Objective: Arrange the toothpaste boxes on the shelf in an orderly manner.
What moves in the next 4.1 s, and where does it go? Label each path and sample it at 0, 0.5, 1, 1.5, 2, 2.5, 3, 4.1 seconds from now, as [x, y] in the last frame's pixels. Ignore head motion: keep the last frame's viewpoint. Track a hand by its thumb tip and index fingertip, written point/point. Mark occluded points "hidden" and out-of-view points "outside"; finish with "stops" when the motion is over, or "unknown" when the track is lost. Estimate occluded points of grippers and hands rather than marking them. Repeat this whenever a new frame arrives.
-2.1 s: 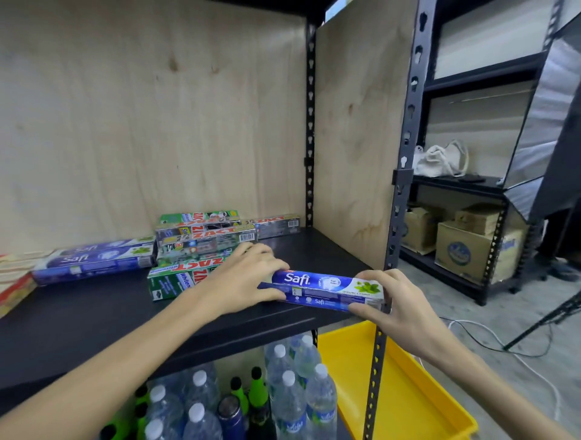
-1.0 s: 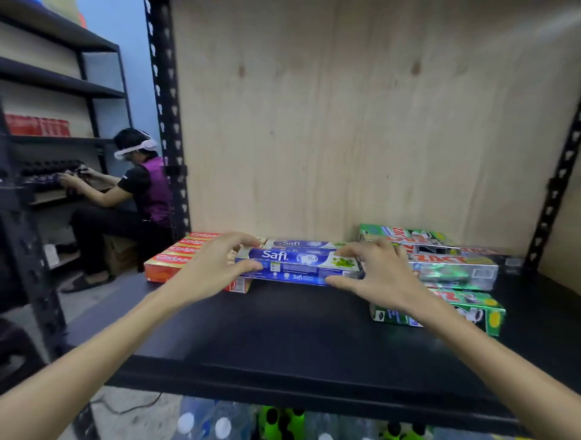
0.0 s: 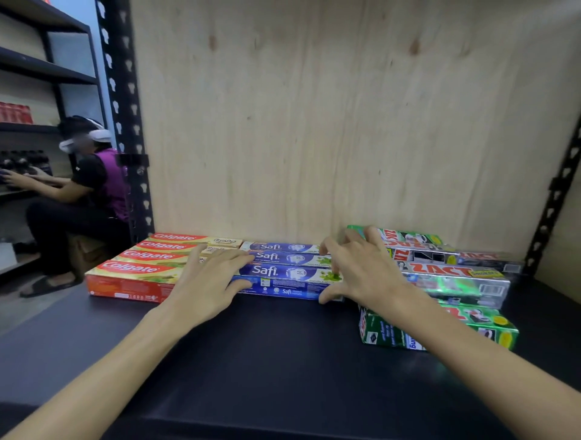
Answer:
blue Safi toothpaste box: hidden hidden hidden [453, 299] [453, 299] [453, 299] [455, 310] [432, 408]
silver Zact Smokers toothpaste box: [454, 283] [454, 283] [465, 287] [544, 293] [560, 292] stops
green Zact Whitening toothpaste box: [445, 328] [445, 328] [473, 336] [547, 340] [561, 336] [567, 334] stops
left hand: [251, 274]/[253, 248] [391, 320]/[355, 260] [441, 276]/[391, 252] [574, 346]/[478, 265] [580, 346]/[501, 272] [397, 294]/[366, 268] [412, 312]/[381, 290] [324, 367]/[318, 321]
right hand: [311, 299]/[325, 250] [462, 313]/[476, 254] [512, 342]/[518, 267] outside outside [515, 344]/[530, 283] [465, 334]/[487, 277] [468, 391]/[465, 329]

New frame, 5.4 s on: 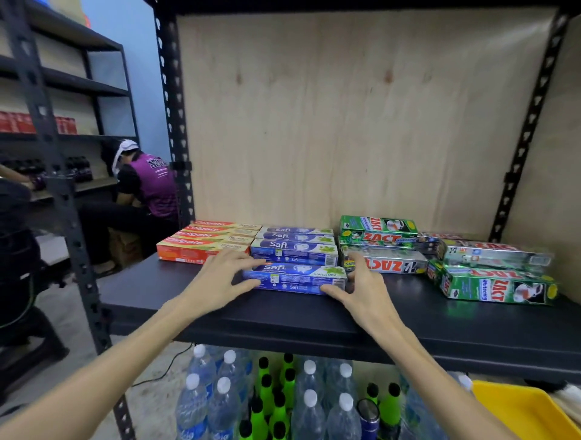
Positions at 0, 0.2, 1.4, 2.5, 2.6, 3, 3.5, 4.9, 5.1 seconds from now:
blue Safi toothpaste box: [295, 277] [294, 266] [293, 256] stops
green Zact Whitening toothpaste box: [378, 230] [378, 230] [378, 230] [372, 219] [367, 234] [327, 284] [273, 286] [274, 294] [274, 294]
silver Zact Smokers toothpaste box: [385, 260] [385, 260] [385, 260] [385, 260] [385, 260] [385, 260] [385, 260] [380, 269] [385, 275]
green Zact Whitening toothpaste box: hidden hidden hidden [375, 240] [375, 240] [375, 240] [375, 240] [374, 252] [379, 257]
left hand: [260, 280]/[265, 258] [264, 272]/[263, 254] [316, 248]/[303, 230] [349, 227]/[335, 206] [343, 241]/[330, 222] [302, 292]/[292, 275] [244, 288]/[229, 261] [372, 272]/[359, 251] [371, 276]/[362, 254]
right hand: [322, 286]/[346, 252] [318, 277]/[338, 249] [376, 239]/[399, 225] [387, 231]/[418, 213] [383, 244]/[416, 224] [356, 295]/[378, 271] [310, 295]/[320, 279] [397, 279]/[396, 242] [401, 288]/[399, 249]

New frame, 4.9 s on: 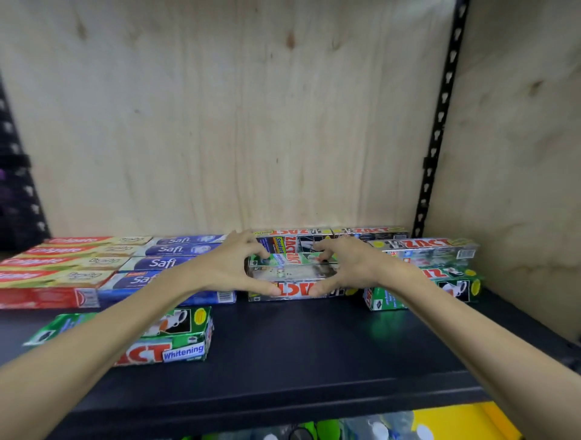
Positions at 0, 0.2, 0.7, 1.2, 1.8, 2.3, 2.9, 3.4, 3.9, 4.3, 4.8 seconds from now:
silver Zact Smokers toothpaste box: [295, 281] [300, 290] [305, 325] [316, 333] stops
green Zact Whitening toothpaste box: [290, 259] [294, 266] [299, 290] [307, 299] stops
silver Zact Smokers toothpaste box: [290, 240] [290, 240] [290, 240] [290, 240] [288, 245] [295, 247] [299, 256] [304, 262] [292, 256] [293, 256] [287, 244]
left hand: [280, 291]/[271, 261] [279, 297]/[272, 265] [279, 340]/[277, 284] [276, 254]/[270, 250] [268, 240]/[266, 233] [272, 239]/[270, 241] [282, 264]/[280, 248] [282, 255]/[267, 253] [309, 255]/[293, 257] [286, 262]/[291, 240] [265, 247]/[256, 230]
right hand: [314, 294]/[315, 245] [316, 308]/[317, 254] [324, 343]/[322, 285] [322, 243]/[320, 243] [322, 233]/[318, 229] [320, 242]/[319, 227] [316, 254]/[316, 245] [321, 254]/[317, 253] [315, 260]/[306, 235] [321, 252]/[315, 235] [320, 245]/[322, 230]

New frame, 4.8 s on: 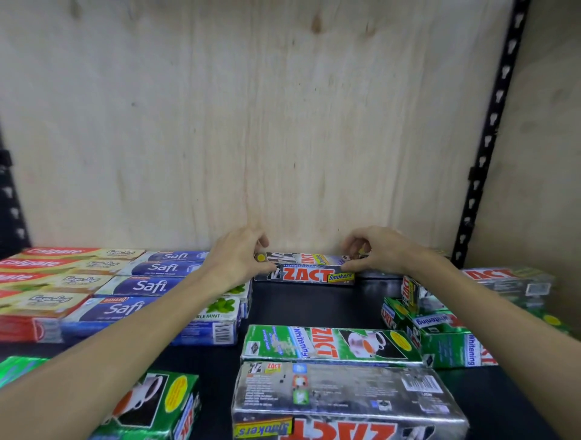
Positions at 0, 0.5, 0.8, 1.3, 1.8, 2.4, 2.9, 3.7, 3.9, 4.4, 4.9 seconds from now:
silver Zact Smokers toothpaste box: [379, 275] [379, 275] [379, 275] [423, 258] [431, 225] [312, 280] [313, 311] [313, 303] [314, 302] [338, 321] [300, 344]
left hand: [276, 268]/[265, 247] [272, 272]/[264, 254] [309, 255]/[304, 242] [373, 262]/[358, 240] [365, 227]/[352, 216] [268, 264]/[261, 255] [280, 294]/[265, 274] [278, 297]/[273, 279] [278, 288]/[276, 274] [310, 280]/[317, 303] [309, 337]/[271, 300]
right hand: [343, 268]/[344, 250] [341, 261]/[359, 249] [379, 209]/[382, 221] [430, 257]/[421, 236] [426, 221]/[430, 203] [348, 269]/[365, 268] [369, 303]/[375, 289] [357, 312]/[355, 281] [354, 311]/[366, 287] [321, 289]/[359, 292] [353, 362]/[311, 345]

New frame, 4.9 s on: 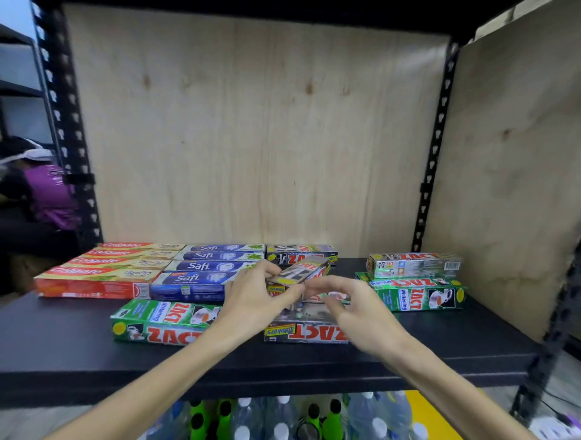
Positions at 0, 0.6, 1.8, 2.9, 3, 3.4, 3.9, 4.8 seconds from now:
silver Zact Smokers toothpaste box: [307, 325] [307, 325] [307, 325] [327, 333] [328, 329] [322, 327] [325, 326] [288, 370]
silver Zact Smokers toothpaste box: [300, 274] [314, 267] [303, 262] stops
left hand: [304, 282]/[283, 267] [279, 274]/[288, 249] [274, 263]/[276, 247] [302, 348]/[296, 319] [299, 335]/[294, 315] [293, 325]/[289, 309] [281, 301]/[277, 325] [314, 437]/[303, 393]
right hand: [327, 296]/[305, 287] [333, 278]/[331, 255] [322, 257]/[328, 239] [383, 353]/[374, 323] [387, 364]/[378, 323] [380, 333]/[377, 332] [376, 349]/[373, 309] [330, 422]/[317, 401]

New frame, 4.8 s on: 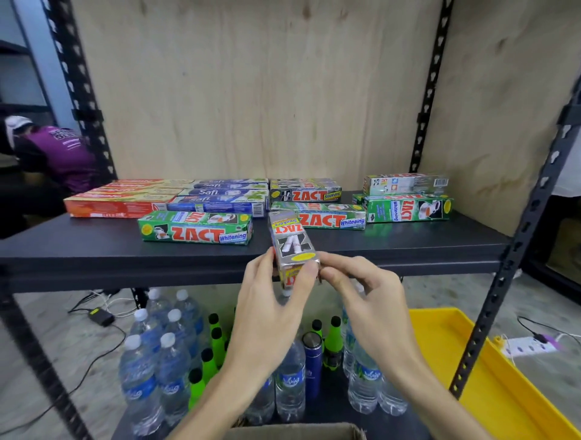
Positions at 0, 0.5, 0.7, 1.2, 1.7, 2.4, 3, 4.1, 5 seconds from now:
silver Zact Smokers toothpaste box: [406, 184] [406, 184] [406, 184] [406, 184] [406, 184] [406, 184] [406, 184] [344, 179] [312, 210]
silver Zact Smokers toothpaste box: [292, 243] [287, 244] [296, 241] [309, 178] [308, 200] [314, 190] stops
green Zact Whitening toothpaste box: [320, 216] [320, 216] [320, 216] [320, 216] [320, 216] [317, 215] [326, 232] stops
left hand: [314, 267]/[305, 249] [264, 266]/[254, 233] [260, 255]/[260, 225] [276, 179]/[279, 162] [280, 200]/[281, 187] [301, 213]/[300, 200] [324, 204]/[315, 197] [317, 192]/[312, 172] [285, 211]/[283, 193]
right hand: [327, 272]/[316, 256] [311, 247]/[336, 198] [326, 248]/[327, 207] [334, 179]/[339, 164] [329, 198]/[334, 176] [333, 216]/[331, 197] [386, 189]/[383, 179] [371, 183]/[383, 174] [343, 208]/[346, 189]

